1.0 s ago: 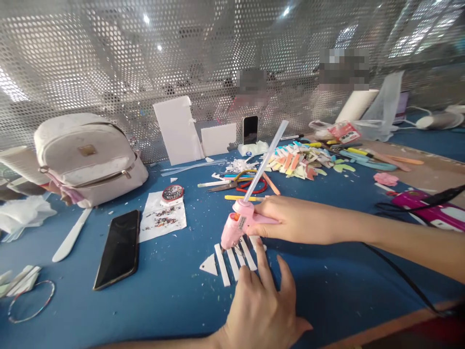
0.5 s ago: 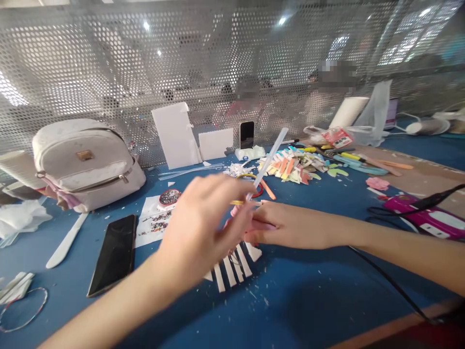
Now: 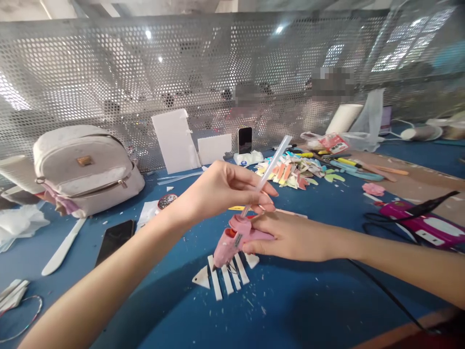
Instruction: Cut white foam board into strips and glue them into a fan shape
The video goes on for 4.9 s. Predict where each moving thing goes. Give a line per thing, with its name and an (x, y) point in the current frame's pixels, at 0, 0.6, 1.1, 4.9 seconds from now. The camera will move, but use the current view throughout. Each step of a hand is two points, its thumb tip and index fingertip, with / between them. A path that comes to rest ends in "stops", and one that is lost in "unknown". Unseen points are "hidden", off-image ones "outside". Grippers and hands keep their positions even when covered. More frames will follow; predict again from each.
pink hot glue gun with glue stick: (238, 234) (240, 233) (241, 235) (254, 212)
left hand: (273, 201)/(278, 198) (268, 197)/(278, 196) (270, 202)/(278, 206) (239, 299)/(225, 257)
right hand: (242, 247)/(237, 249) (243, 246)/(238, 234) (243, 249)/(241, 243) (252, 217)/(267, 230)

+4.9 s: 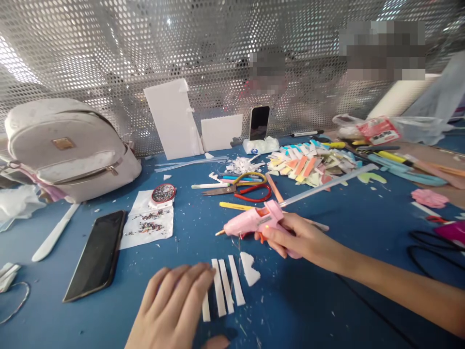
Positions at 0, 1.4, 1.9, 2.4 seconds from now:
pink hot glue gun with glue stick: (260, 221) (267, 213) (271, 232) (284, 225)
left hand: (228, 333)/(217, 276) (208, 297)/(215, 256) unknown
right hand: (257, 228)/(275, 245) (266, 220)/(285, 248) (268, 248)/(271, 251) (285, 242)/(292, 249)

